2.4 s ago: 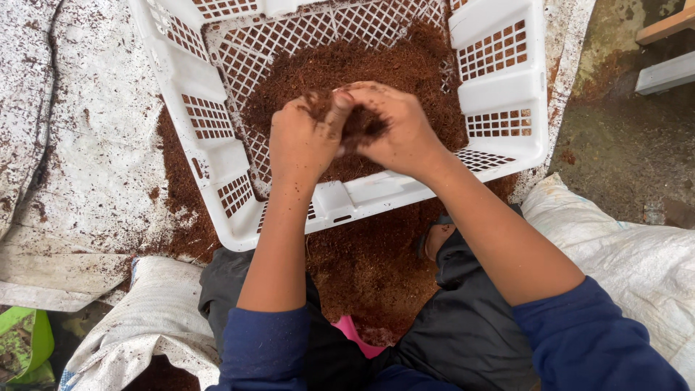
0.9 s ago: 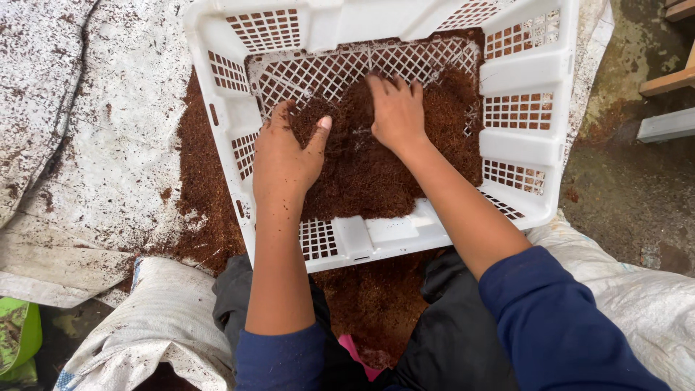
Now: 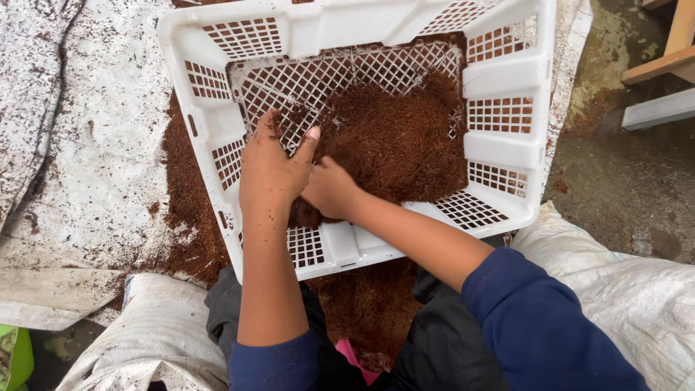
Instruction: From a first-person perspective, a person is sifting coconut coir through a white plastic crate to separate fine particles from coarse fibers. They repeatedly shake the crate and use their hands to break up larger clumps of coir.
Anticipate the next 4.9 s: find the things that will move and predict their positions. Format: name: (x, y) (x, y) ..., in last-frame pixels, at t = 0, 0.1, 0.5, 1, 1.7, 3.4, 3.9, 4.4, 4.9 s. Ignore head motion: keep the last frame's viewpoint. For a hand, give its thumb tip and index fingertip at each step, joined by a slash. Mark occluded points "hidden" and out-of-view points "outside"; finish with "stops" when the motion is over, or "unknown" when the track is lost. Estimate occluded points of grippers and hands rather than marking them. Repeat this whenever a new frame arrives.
white plastic crate: (354, 126) (354, 126) (354, 126) (354, 126) (354, 126) (413, 88) (393, 113) (448, 131) (412, 92)
clump of brown coconut coir: (380, 147) (382, 148) (371, 152) (369, 154) (373, 155) (379, 199) (391, 150) (438, 163) (438, 149)
left hand: (317, 135)/(277, 123) (315, 136)/(276, 123) (325, 133)/(283, 121) (346, 140)/(304, 122) (343, 143)/(299, 126) (369, 176)/(353, 148) (224, 178)/(228, 182) (234, 187)/(242, 186) (189, 155)/(204, 154)
right hand: (317, 201)/(309, 194) (326, 174)/(328, 172) (353, 177)/(383, 115) (345, 188)/(360, 112) (360, 137)/(356, 86) (584, 82)/(579, 105) (551, 134)/(557, 131) (606, 160)/(604, 155) (581, 154)/(574, 145)

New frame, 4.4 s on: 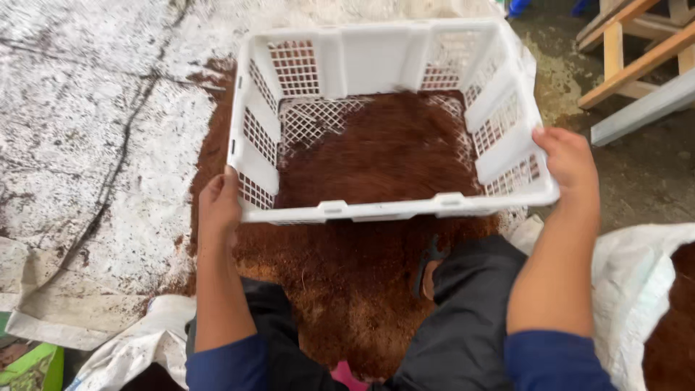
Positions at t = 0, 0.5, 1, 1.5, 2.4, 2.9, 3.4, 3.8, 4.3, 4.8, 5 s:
white plastic crate: (382, 128) (350, 103) (356, 102) (344, 83) (344, 105) (343, 97) (345, 100) (340, 107) (346, 106) stops
clump of brown coconut coir: (380, 154) (377, 142) (374, 140) (358, 93) (354, 72) (351, 78) (350, 56) (340, 52) (352, 89) (354, 63) (351, 76)
left hand: (227, 178)/(235, 183) (196, 155)/(208, 158) (199, 143)/(216, 161) (182, 143)/(204, 158) (203, 145)/(216, 162) (191, 147)/(207, 163) (202, 147)/(214, 162) (201, 145)/(208, 166) (198, 142)/(208, 162) (202, 145)/(211, 160) (205, 137)/(217, 157)
right hand: (521, 142)/(523, 140) (499, 139)/(495, 135) (510, 126)/(504, 136) (519, 117)/(512, 123) (486, 121)/(483, 136) (503, 113)/(498, 131) (492, 123)/(483, 132) (474, 136)/(477, 134) (486, 147)/(489, 135) (480, 147)/(488, 144) (489, 144)/(495, 139)

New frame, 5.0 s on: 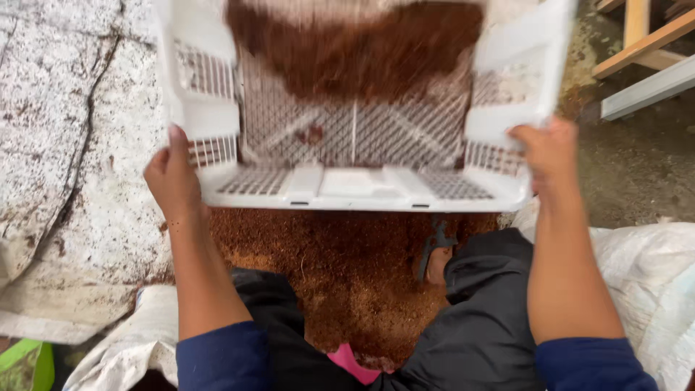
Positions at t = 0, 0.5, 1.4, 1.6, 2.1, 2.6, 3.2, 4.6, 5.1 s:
white plastic crate: (358, 92) (355, 97) (355, 98) (351, 98) (352, 94) (327, 109) (352, 92) (347, 102) (369, 99)
clump of brown coconut coir: (356, 52) (362, 59) (371, 46) (350, 54) (378, 47) (372, 127) (416, 32) (360, 83) (369, 120)
left hand: (182, 130)/(198, 151) (188, 136)/(201, 152) (171, 138)/(188, 159) (182, 140)/(193, 163) (151, 142)/(168, 160) (148, 149)/(162, 171) (173, 145)/(187, 162) (172, 151)/(185, 165) (196, 147)/(209, 168)
right hand: (508, 132)/(515, 125) (502, 133)/(508, 128) (508, 140)/(510, 126) (497, 137)/(510, 128) (496, 140)/(504, 137) (481, 129)/(478, 137) (534, 101)/(507, 133) (516, 105)/(497, 136) (568, 101)/(546, 132)

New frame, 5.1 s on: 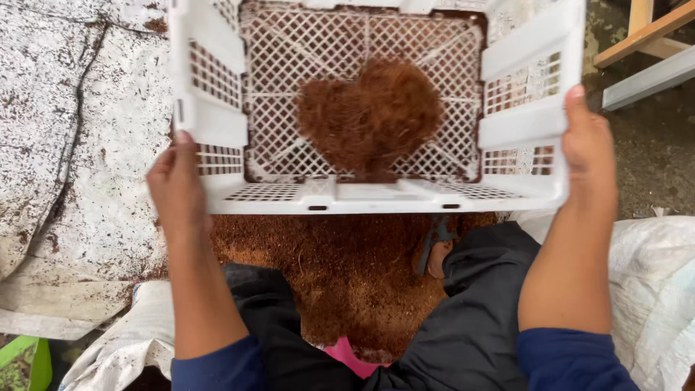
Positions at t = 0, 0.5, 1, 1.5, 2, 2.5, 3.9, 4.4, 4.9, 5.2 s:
white plastic crate: (369, 96) (325, 103) (344, 103) (341, 93) (337, 98) (339, 106) (377, 167) (350, 154) (349, 153) (346, 148)
clump of brown coconut coir: (369, 117) (330, 147) (340, 137) (344, 31) (340, 113) (346, 142) hidden (351, 118) (357, 115) (361, 112)
left hand: (192, 145)/(205, 166) (143, 151)/(150, 181) (167, 160)/(184, 175) (162, 164)/(181, 175) (151, 168)/(170, 186) (160, 159)/(172, 183) (183, 157)/(201, 140) (156, 162)/(167, 166) (160, 153)/(164, 193) (164, 153)/(171, 190)
right hand: (572, 97)/(549, 129) (499, 115)/(485, 136) (525, 109)/(508, 140) (527, 105)/(502, 133) (536, 105)/(513, 136) (525, 104)/(510, 134) unknown

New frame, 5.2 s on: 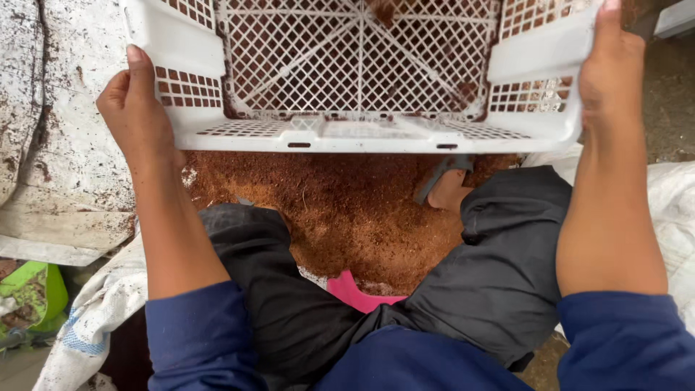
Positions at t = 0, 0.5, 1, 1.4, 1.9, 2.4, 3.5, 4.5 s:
white plastic crate: (361, 60) (349, 62) (348, 36) (339, 27) outside (360, 10) stops
clump of brown coconut coir: (382, 9) (367, 38) (370, 59) (362, 71) (398, 11) (366, 54) (343, 81) (359, 72)
left hand: (131, 57)/(148, 106) (92, 51)/(111, 22) (112, 43)/(125, 41) (104, 55)/(108, 64) (125, 34)/(151, 94) (175, 40)/(197, 80) (202, 63)/(220, 102) (211, 81)/(223, 113)
right hand: (629, 6)/(585, 33) (660, 21)/(640, 22) outside/(585, 48) (595, 3)/(575, 56) (626, 10)/(584, 40) (365, 92)/(398, 31) outside (304, 69)/(295, 38)

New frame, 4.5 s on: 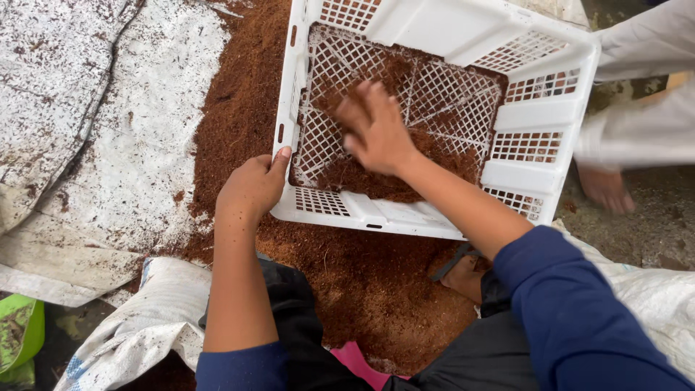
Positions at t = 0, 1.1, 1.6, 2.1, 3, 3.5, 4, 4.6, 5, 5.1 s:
white plastic crate: (418, 117) (414, 124) (411, 117) (419, 112) (425, 134) (439, 120) (423, 111) (413, 110) (401, 131) (406, 113)
clump of brown coconut coir: (396, 157) (389, 103) (406, 97) (423, 108) (454, 82) (468, 87) (450, 82) (471, 63) (455, 133) (466, 123)
left hand: (284, 155)/(279, 179) (282, 162)/(272, 181) (279, 157)/(269, 176) (268, 122)/(272, 142) (257, 136)/(275, 166) (268, 142)/(276, 166) (254, 135)/(259, 149) (239, 144)/(250, 159) (232, 146)/(244, 167) (227, 146)/(238, 163)
right hand: (349, 149)/(346, 124) (416, 187)/(410, 145) (433, 159)/(442, 138) (570, 166)/(556, 181) (567, 175)/(552, 205) (585, 173)/(568, 184) (579, 173)/(557, 183) (573, 173)/(550, 194) (559, 171)/(537, 193) (572, 170)/(552, 198)

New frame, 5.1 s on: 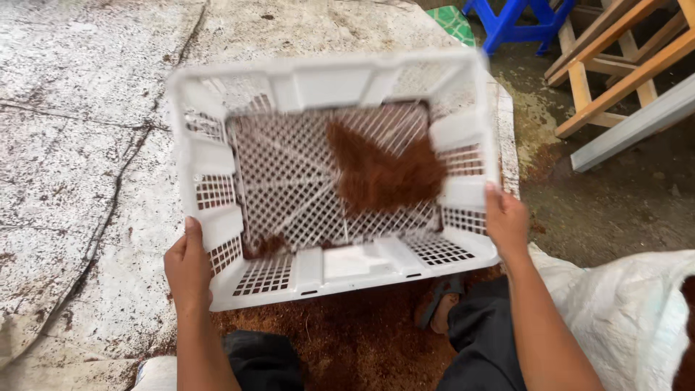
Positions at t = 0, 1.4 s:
clump of brown coconut coir: (386, 174) (372, 198)

